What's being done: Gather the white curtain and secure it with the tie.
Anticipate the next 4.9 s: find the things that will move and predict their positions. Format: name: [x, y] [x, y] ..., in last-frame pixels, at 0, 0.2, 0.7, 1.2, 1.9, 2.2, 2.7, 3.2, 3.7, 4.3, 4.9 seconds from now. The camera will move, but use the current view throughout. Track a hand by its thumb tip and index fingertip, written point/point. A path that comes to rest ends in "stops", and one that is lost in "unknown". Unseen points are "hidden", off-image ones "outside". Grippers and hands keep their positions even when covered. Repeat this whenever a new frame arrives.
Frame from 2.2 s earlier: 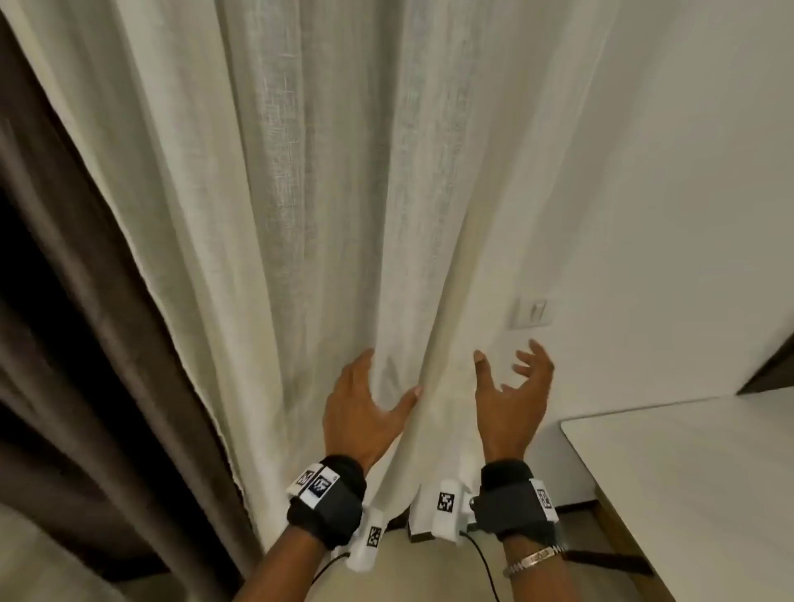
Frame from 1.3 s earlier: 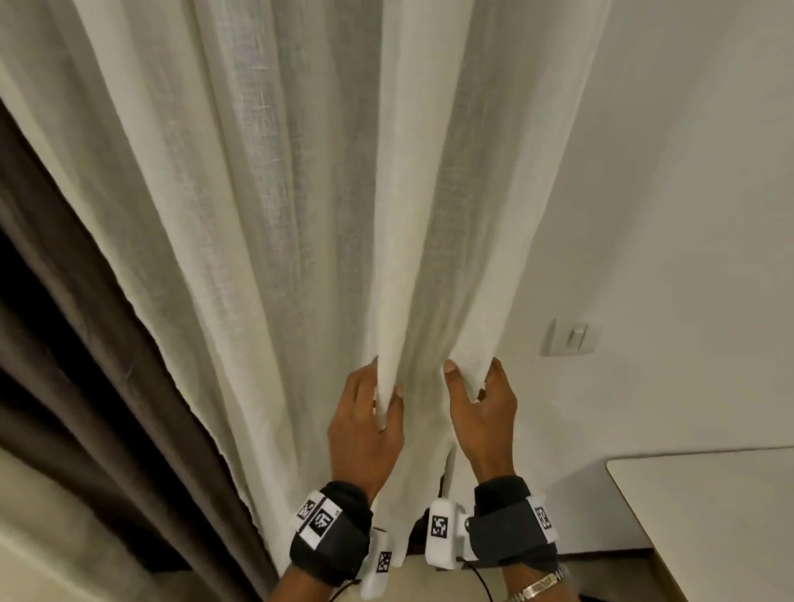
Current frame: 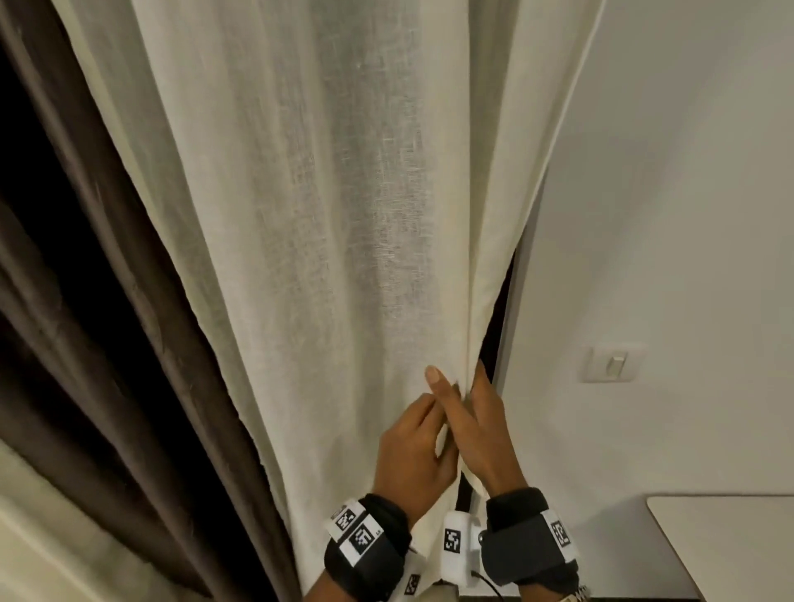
white curtain: [354, 261] [362, 254] [372, 248] [394, 246] [403, 238] [400, 271] [402, 289] [403, 288] [399, 290] [407, 284] [416, 287]
white fabric curtain tie: hidden hidden hidden hidden hidden [432, 491] [455, 504] [462, 452] [428, 465] [433, 471] [414, 468]
left hand: [465, 428]/[462, 400] [395, 409]/[383, 378] [416, 394]/[407, 382] [389, 389]/[357, 367] [444, 388]/[427, 373] [427, 414]/[426, 396] [436, 425]/[420, 402] [439, 445]/[427, 420] [433, 440]/[422, 426] [439, 438]/[430, 428] [417, 476]/[408, 425]
right hand: [439, 372]/[445, 350] [478, 359]/[464, 348] [472, 362]/[464, 346] [475, 348]/[460, 351] [391, 439]/[395, 394] [437, 513]/[440, 494] [437, 498]/[464, 495] [464, 446]/[466, 438] [412, 449]/[420, 415] [403, 478]/[403, 439] [418, 464]/[423, 428]

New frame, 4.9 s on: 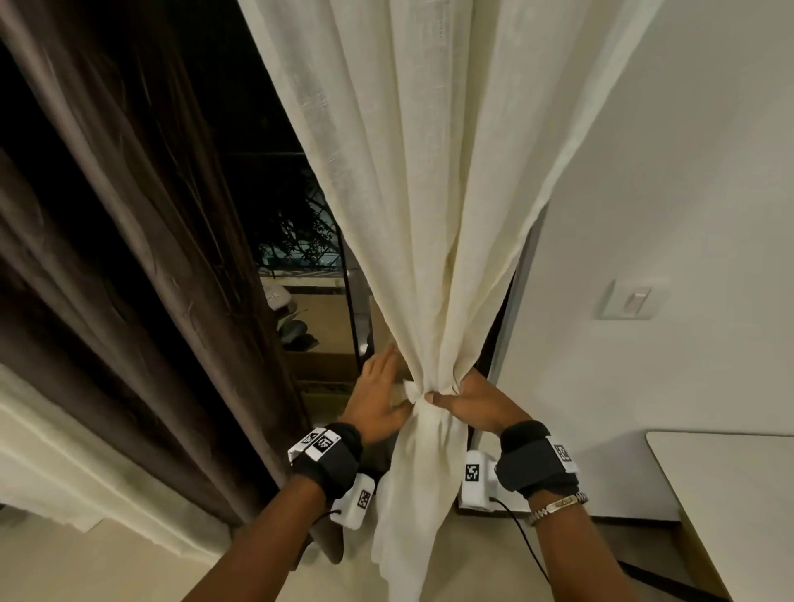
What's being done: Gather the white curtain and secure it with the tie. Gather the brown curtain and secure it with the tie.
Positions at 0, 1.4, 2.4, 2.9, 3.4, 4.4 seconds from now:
white curtain: [428, 211] [419, 197] [397, 206] [401, 208] [410, 205] [400, 133]
white fabric curtain tie: [419, 392] [463, 387] [430, 384] [435, 379] [405, 382] [405, 382]
left hand: [423, 400]/[415, 353] [479, 386]/[484, 376] [431, 384]/[428, 382] [432, 377]/[429, 380] [396, 310]/[358, 283] [344, 295]/[324, 274]
right hand: [423, 390]/[430, 357] [442, 408]/[446, 395] [438, 385]/[431, 370] [441, 390]/[432, 374] [469, 337]/[474, 301] [421, 280]/[424, 294]

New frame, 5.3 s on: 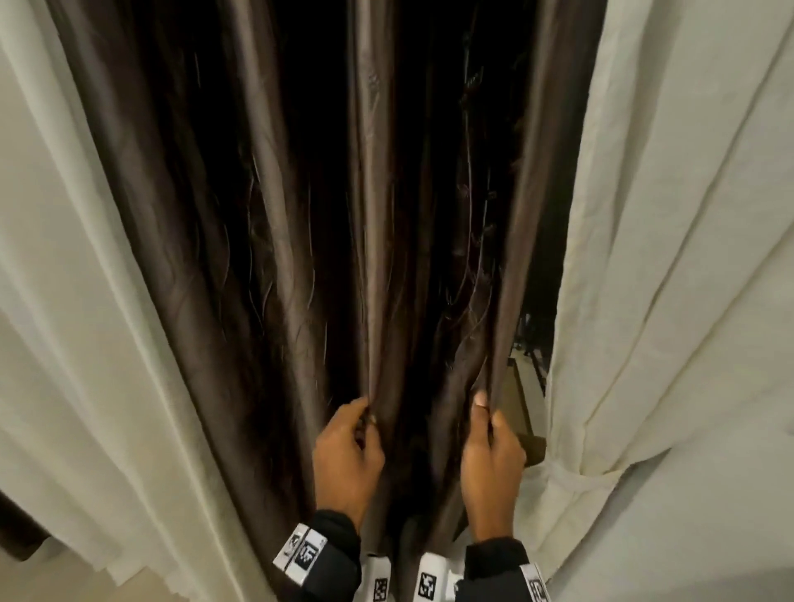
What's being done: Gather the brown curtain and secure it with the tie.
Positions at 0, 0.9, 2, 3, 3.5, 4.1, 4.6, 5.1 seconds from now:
brown curtain: [347, 261] [318, 214] [288, 172] [246, 6] outside [254, 5] [265, 17] [287, 25]
brown curtain tie: hidden hidden [210, 201] [254, 191] [277, 187] [336, 196] [388, 204] [323, 194]
left hand: [372, 423]/[379, 395] [315, 362]/[289, 332] [327, 382]/[326, 355] [307, 233]/[304, 219] [327, 242]/[320, 206] [324, 196]/[295, 160] [298, 197]/[282, 204] [321, 203]/[317, 208]
right hand: [473, 398]/[456, 404] [394, 352]/[389, 376] [325, 355]/[327, 365] [283, 338]/[290, 265] [325, 193]/[313, 207] [294, 172]/[281, 169] [357, 193]/[346, 165] [285, 189]/[245, 190]

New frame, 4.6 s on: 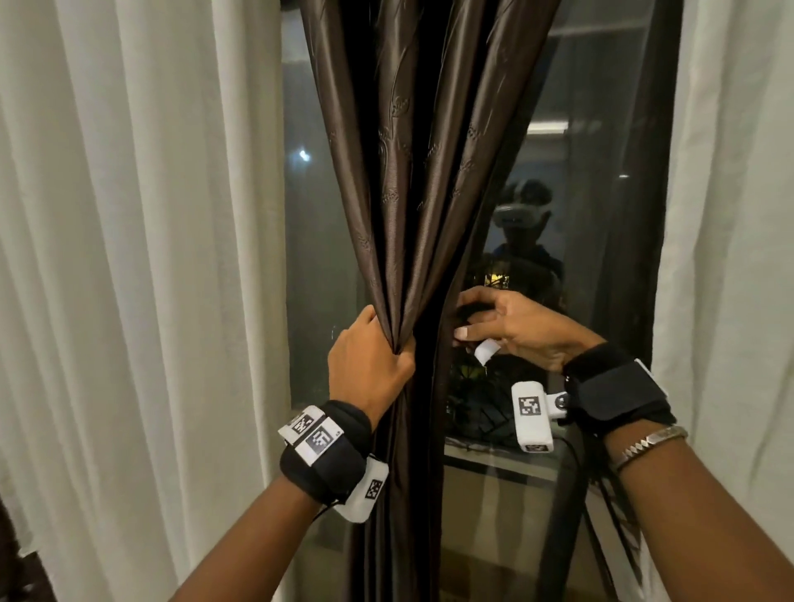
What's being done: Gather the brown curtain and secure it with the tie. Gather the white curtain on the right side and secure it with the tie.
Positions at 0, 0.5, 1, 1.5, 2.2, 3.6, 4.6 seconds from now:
brown curtain: [409, 223] [418, 225] [438, 229] [420, 211] [417, 200] [359, 509] [359, 509]
brown curtain tie: [478, 341] [429, 336] [419, 325] [422, 324] [423, 325] [410, 322] hidden
white curtain: [198, 285] [198, 285] [198, 285] [198, 285] [198, 285] [198, 285] [116, 294]
left hand: [408, 337]/[395, 343] [426, 342]/[422, 346] [386, 366]/[415, 315] [431, 349]/[418, 333] [429, 337]/[409, 307] [198, 386]/[143, 370] [176, 407]/[172, 383]
right hand: [458, 337]/[448, 312] [411, 340]/[380, 339] [432, 320]/[409, 304] [425, 327]/[434, 308] [437, 340]/[417, 324] [237, 392]/[308, 352] [216, 404]/[241, 394]

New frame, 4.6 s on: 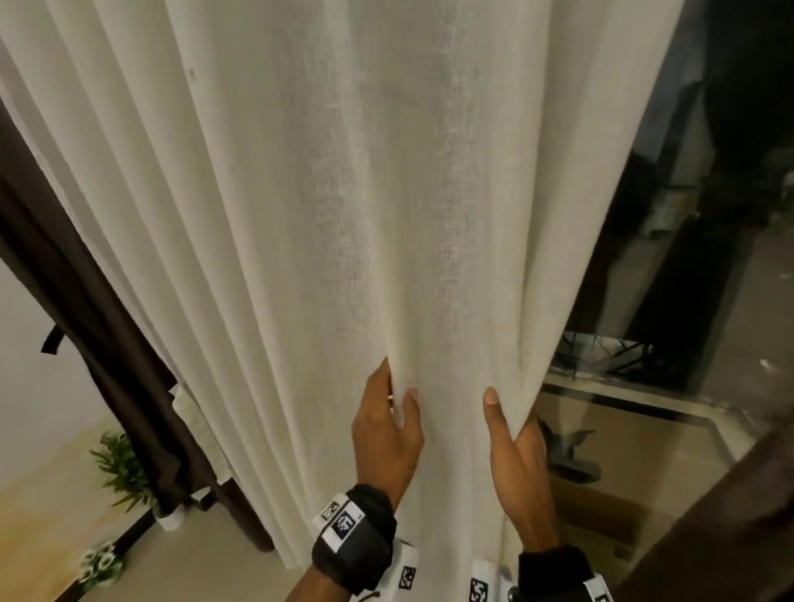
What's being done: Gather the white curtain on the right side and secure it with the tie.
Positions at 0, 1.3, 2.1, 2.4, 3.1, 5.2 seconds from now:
white curtain: [428, 248] [303, 244] [313, 274] [307, 304] [328, 311] [356, 302]
white fabric curtain tie: hidden hidden [386, 447] [390, 481] [411, 441] [425, 461]
left hand: [411, 391]/[398, 360] [313, 351]/[312, 310] [373, 407]/[378, 417] [366, 424]/[373, 427] [378, 434]/[393, 418] [432, 463]/[443, 446]
right hand: [486, 395]/[495, 373] [349, 374]/[333, 366] [402, 488]/[402, 455] [371, 471]/[382, 456] [407, 444]/[402, 431] unknown

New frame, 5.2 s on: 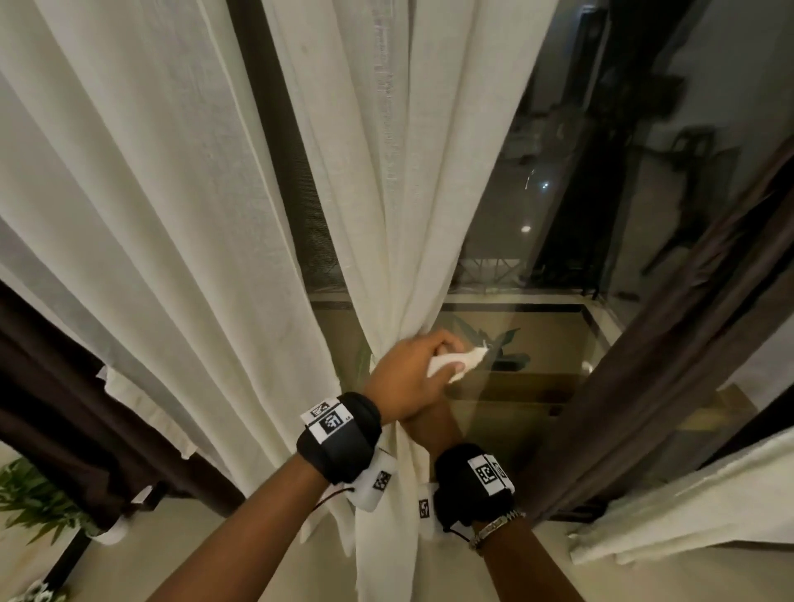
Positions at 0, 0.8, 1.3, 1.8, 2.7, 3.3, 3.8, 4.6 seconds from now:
white curtain: [397, 211] [399, 196] [392, 205] [383, 210] [391, 209] [395, 212] [401, 139] [451, 74]
white fabric curtain tie: [457, 362] [419, 344] [423, 355] [406, 371] [394, 369] [404, 378] stops
left hand: [458, 364]/[462, 348] [410, 332]/[425, 322] [433, 363]/[430, 344] [411, 358]/[405, 367] [398, 366]/[389, 368] [381, 326]/[366, 344] [341, 185]/[329, 180] [295, 192]/[295, 208]

